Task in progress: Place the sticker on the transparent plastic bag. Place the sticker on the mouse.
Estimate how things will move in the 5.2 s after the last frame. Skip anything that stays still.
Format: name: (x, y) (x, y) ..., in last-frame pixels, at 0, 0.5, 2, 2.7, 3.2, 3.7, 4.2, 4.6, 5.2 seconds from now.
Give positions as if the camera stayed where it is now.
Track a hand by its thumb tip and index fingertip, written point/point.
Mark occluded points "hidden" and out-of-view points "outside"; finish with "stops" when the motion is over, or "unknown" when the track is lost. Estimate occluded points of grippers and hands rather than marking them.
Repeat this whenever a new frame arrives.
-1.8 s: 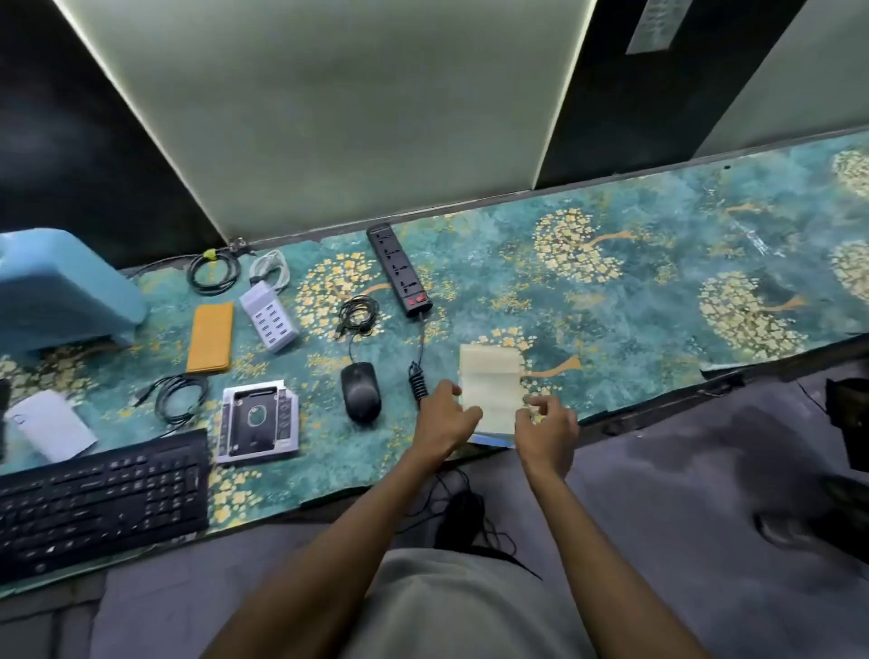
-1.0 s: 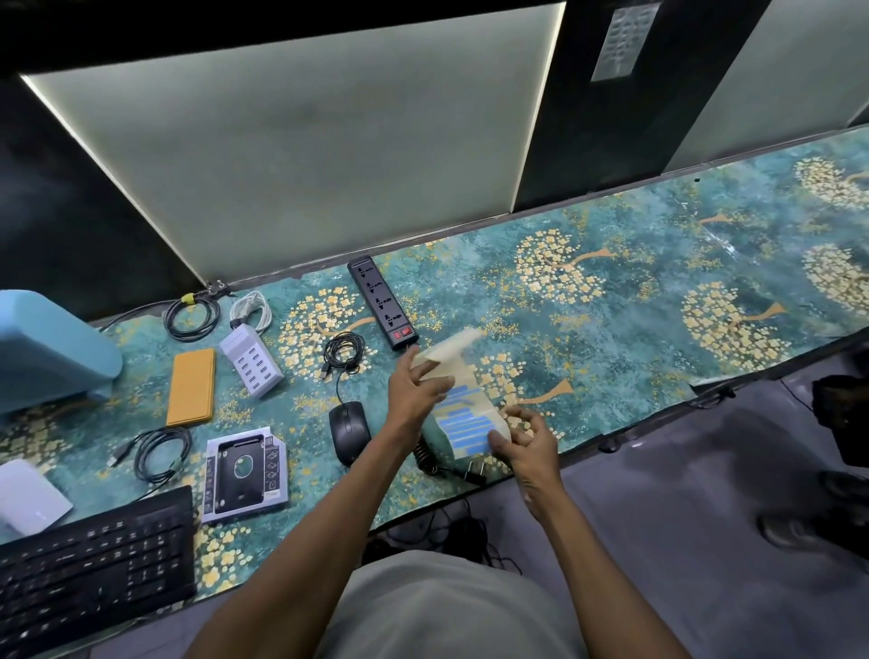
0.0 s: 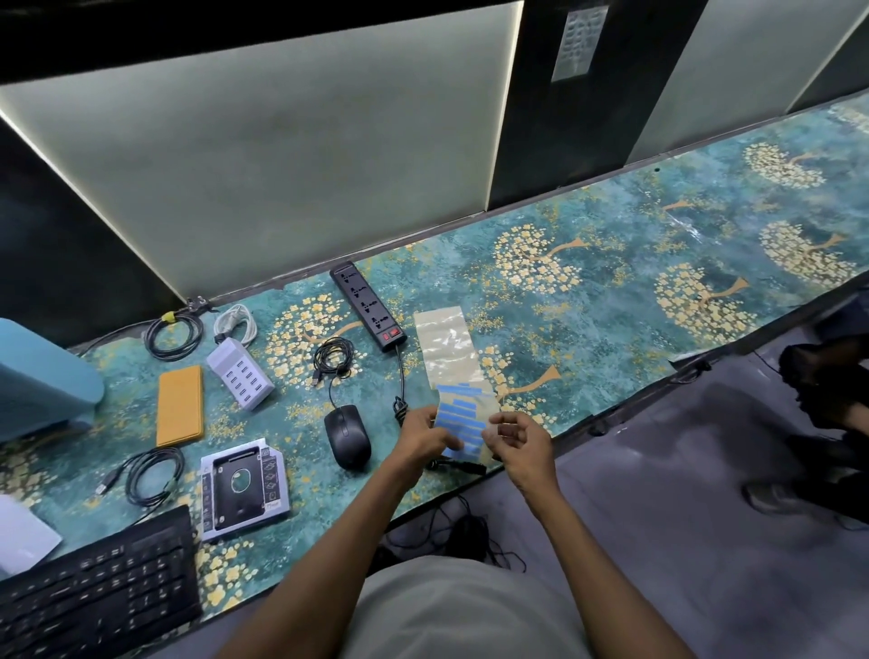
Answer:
black wired mouse: (348, 438) (348, 438) (347, 426) (331, 443) (332, 449) (334, 451) (345, 444) stops
small blue sticker: hidden hidden hidden (352, 433) (339, 459) hidden hidden hidden hidden
left hand: (456, 452)/(464, 431) (467, 409)/(444, 420) (366, 416)/(357, 420) (310, 442)/(345, 437) (313, 449)/(341, 450) (380, 417)/(359, 412) (464, 429)/(448, 417) (482, 409)/(464, 416) (475, 412)/(473, 419)
right hand: (484, 431)/(490, 425) (469, 434)/(475, 422) (421, 416)/(424, 415) (359, 432)/(360, 431) (348, 467)/(369, 462) (444, 422)/(449, 414) (484, 439)/(493, 425) (480, 427)/(497, 420) (483, 435)/(487, 425)

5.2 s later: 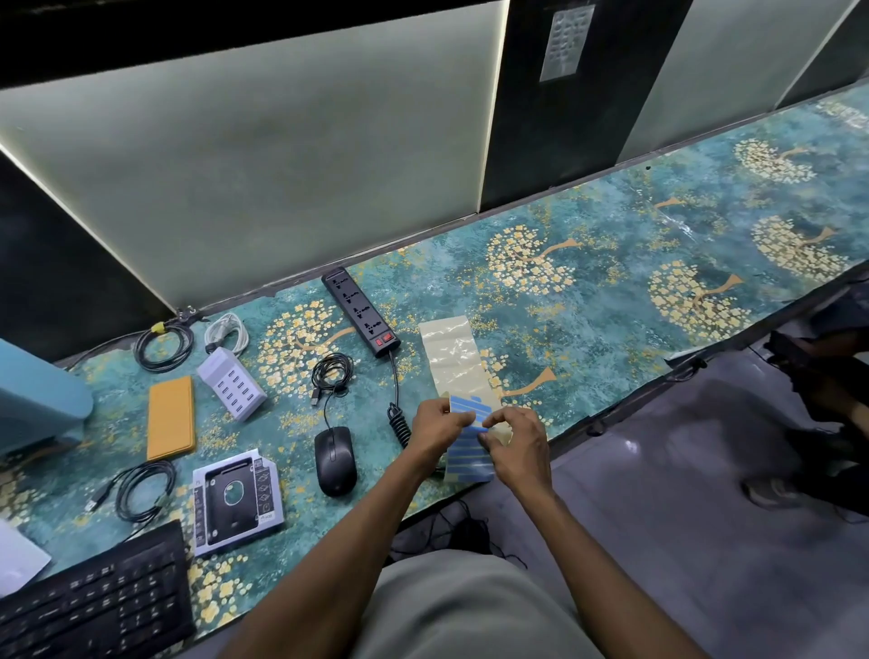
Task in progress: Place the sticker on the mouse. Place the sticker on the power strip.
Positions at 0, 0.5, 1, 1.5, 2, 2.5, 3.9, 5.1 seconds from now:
sheet of blue stickers: (460, 391) (482, 376) (482, 376) (482, 376) (482, 376) (482, 376) (472, 381) (490, 390)
black power strip: (360, 311) (360, 311) (360, 311) (359, 305) (374, 305) (386, 306) (375, 318) (375, 318)
small blue sticker: hidden hidden (431, 363) (426, 356) (400, 332) hidden hidden hidden
left hand: (471, 415)/(469, 421) (451, 389)/(449, 404) (399, 347)/(370, 342) (409, 333)/(345, 321) (355, 336)/(377, 335) (358, 339)/(371, 343) (475, 404)/(478, 397) (498, 368)/(488, 380)
right hand: (480, 438)/(484, 428) (476, 405)/(478, 405) (436, 363)/(438, 363) (430, 358)/(432, 356) (406, 333)/(407, 331) (378, 332)/(393, 341) (486, 388)/(493, 376) (503, 389)/(513, 384)

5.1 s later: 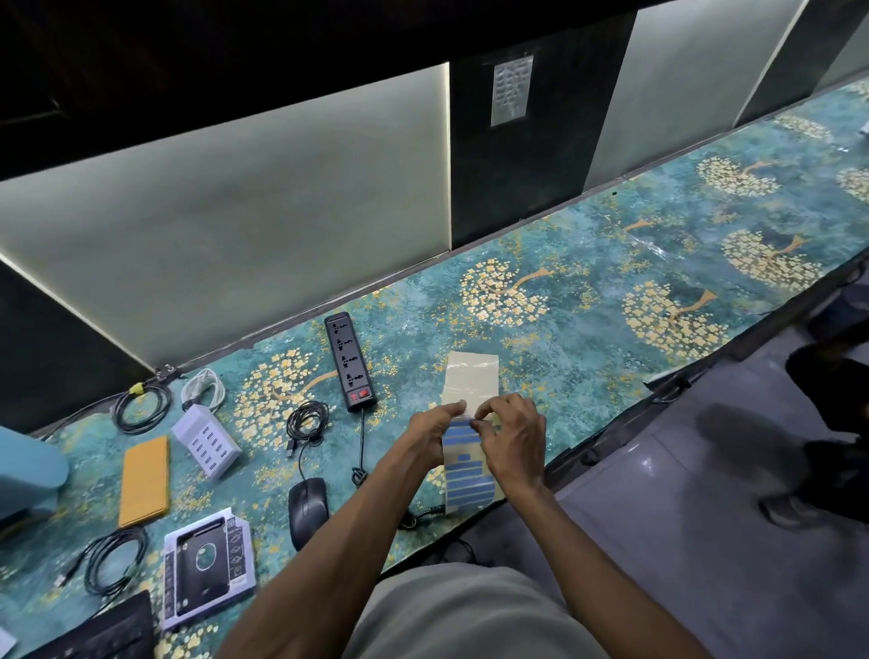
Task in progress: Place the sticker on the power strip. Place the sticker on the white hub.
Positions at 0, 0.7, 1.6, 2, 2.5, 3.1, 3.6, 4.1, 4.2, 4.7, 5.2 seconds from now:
sheet of blue stickers: (467, 427) (465, 409) (465, 409) (465, 409) (465, 409) (465, 409) (465, 409) (465, 409) (465, 409) (457, 410) (449, 400)
white USB hub: (206, 440) (206, 440) (198, 433) (195, 464) (201, 480) (236, 458) (241, 446) (243, 454) stops
left hand: (469, 405)/(462, 417) (285, 492)/(292, 496) (230, 434)/(175, 450) (173, 461)/(197, 468) (178, 494)/(195, 490) (256, 466)/(218, 438) (249, 455)/(221, 438) (385, 433)/(387, 439) (414, 433)/(413, 442) (467, 406)/(461, 408) (459, 396)/(446, 404)
right hand: (474, 426)/(482, 420) (314, 474)/(320, 473) (244, 468)/(245, 467) (228, 462)/(235, 461) (196, 504)/(210, 500) (276, 476)/(277, 486) (285, 466)/(280, 464) (415, 416)/(413, 413) (454, 414)/(451, 407) (467, 416)/(475, 407) (464, 403)/(467, 393)

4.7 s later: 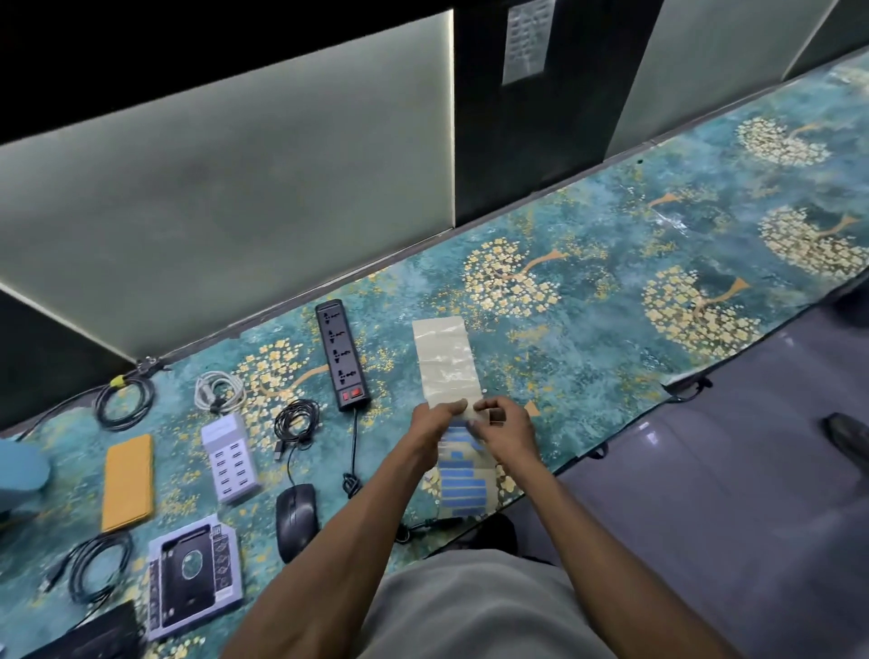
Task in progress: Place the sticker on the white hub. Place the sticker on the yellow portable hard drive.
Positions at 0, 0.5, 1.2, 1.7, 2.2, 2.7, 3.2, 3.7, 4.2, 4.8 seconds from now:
sheet of blue stickers: (456, 412) (448, 401) (438, 396) (438, 396) (438, 396) (438, 396) (438, 396) (438, 396) (437, 397) (435, 387)
yellow portable hard drive: (128, 482) (128, 482) (128, 482) (128, 482) (113, 467) (118, 502) (152, 477) stops
small blue sticker: hidden hidden (324, 443) (203, 475) (147, 487) hidden hidden hidden hidden hidden
left hand: (467, 410)/(460, 411) (459, 398)/(444, 405) (297, 444)/(305, 454) (132, 502)/(116, 500) (108, 471)/(109, 479) (85, 508)/(106, 515) (151, 488)/(122, 476) (242, 441)/(237, 441) (428, 409)/(408, 418) (439, 401)/(435, 403)
right hand: (467, 422)/(475, 411) (464, 408)/(467, 398) (330, 443)/(334, 442) (208, 478)/(213, 472) (148, 492)/(153, 489) (90, 531)/(121, 518) (177, 515)/(183, 518) (290, 455)/(289, 459) (470, 407)/(466, 396) (443, 408)/(455, 396)

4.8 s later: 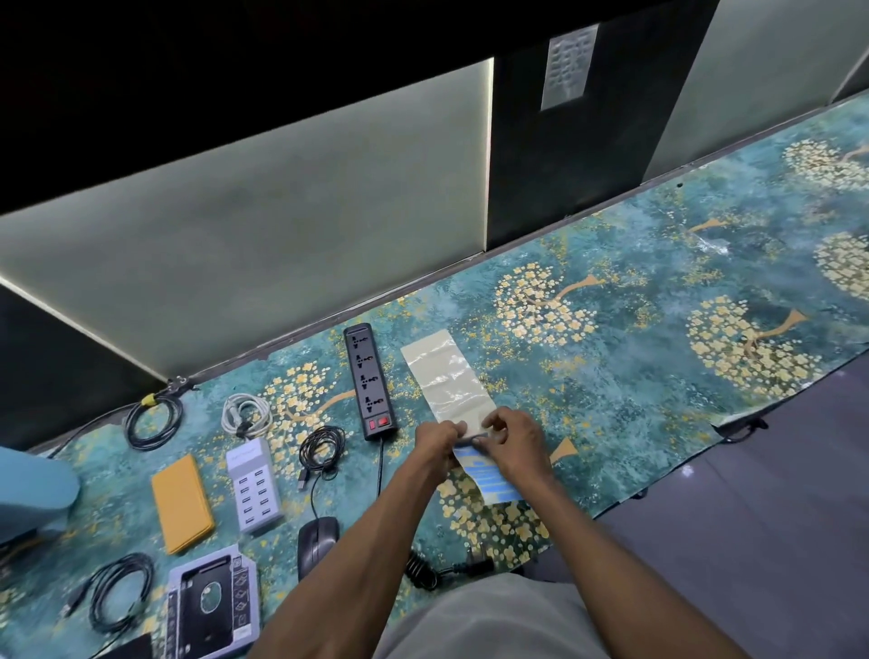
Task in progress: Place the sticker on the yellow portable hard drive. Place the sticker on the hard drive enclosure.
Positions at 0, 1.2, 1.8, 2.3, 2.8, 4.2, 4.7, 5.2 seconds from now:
sheet of blue stickers: (466, 419) (436, 433) (436, 433) (436, 433) (436, 433) (462, 425) (465, 422) (463, 414)
silver and black hard drive enclosure: (213, 606) (213, 609) (162, 565) (162, 556) (211, 605) (233, 618) stops
small blue sticker: hidden (235, 534) (163, 579) (166, 582) hidden hidden hidden hidden
left hand: (469, 433)/(464, 434) (258, 561)/(165, 559) (92, 554)/(161, 511) (123, 537)/(162, 513) (249, 571)/(203, 560) (452, 434)/(446, 437) (452, 428)/(446, 433) (374, 451)/(381, 458)
right hand: (474, 441)/(487, 429) (239, 533)/(245, 535) (164, 585)/(174, 589) (162, 595)/(213, 595) (244, 531)/(266, 555) (463, 448)/(472, 426) (459, 444)/(472, 442) (395, 478)/(402, 476)

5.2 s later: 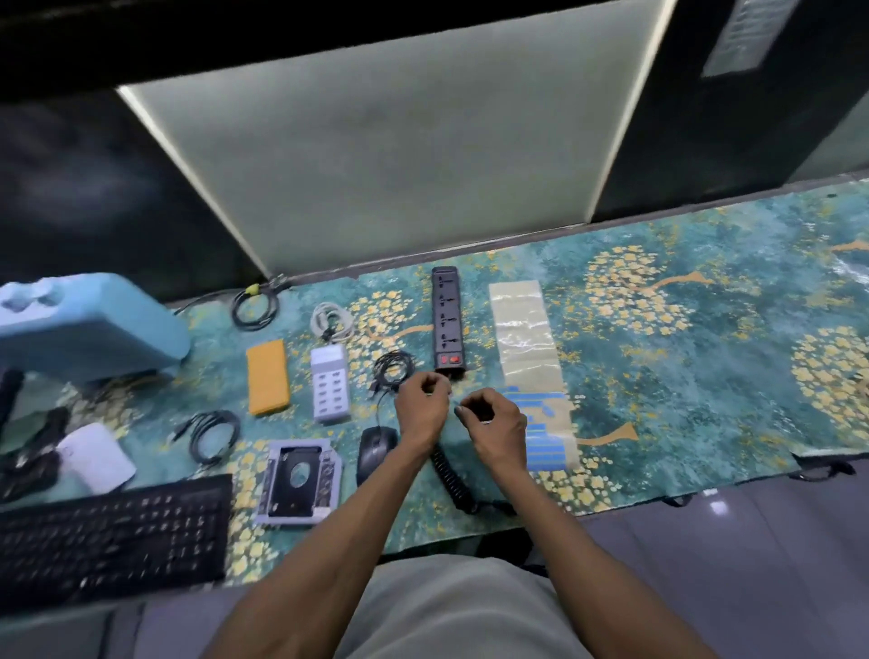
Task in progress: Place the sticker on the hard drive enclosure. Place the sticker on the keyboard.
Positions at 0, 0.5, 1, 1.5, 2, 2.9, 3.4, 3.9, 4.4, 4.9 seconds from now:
black keyboard: (98, 543) (98, 543) (127, 536) (128, 538) (115, 557) (82, 473) (93, 465) (52, 493) (83, 558) (87, 564)
small blue sticker: hidden hidden hidden hidden hidden (165, 489) (143, 469) (61, 457) (103, 483) (105, 499)
left hand: (445, 381)/(450, 389) (226, 467)/(228, 464) (227, 566)/(181, 471) (182, 565)/(186, 469) (154, 574)/(190, 492) (143, 432)/(135, 435) (102, 433)/(131, 416) (98, 466)/(114, 443) (127, 586)/(145, 526) (95, 494)/(66, 492)
right hand: (459, 410)/(466, 410) (286, 462)/(289, 464) (229, 485)/(230, 488) (216, 485)/(215, 489) (238, 501)/(231, 504) (165, 494)/(173, 499) (150, 470)/(148, 468) (76, 448)/(70, 449) (105, 484)/(107, 484) (109, 501)/(118, 496)

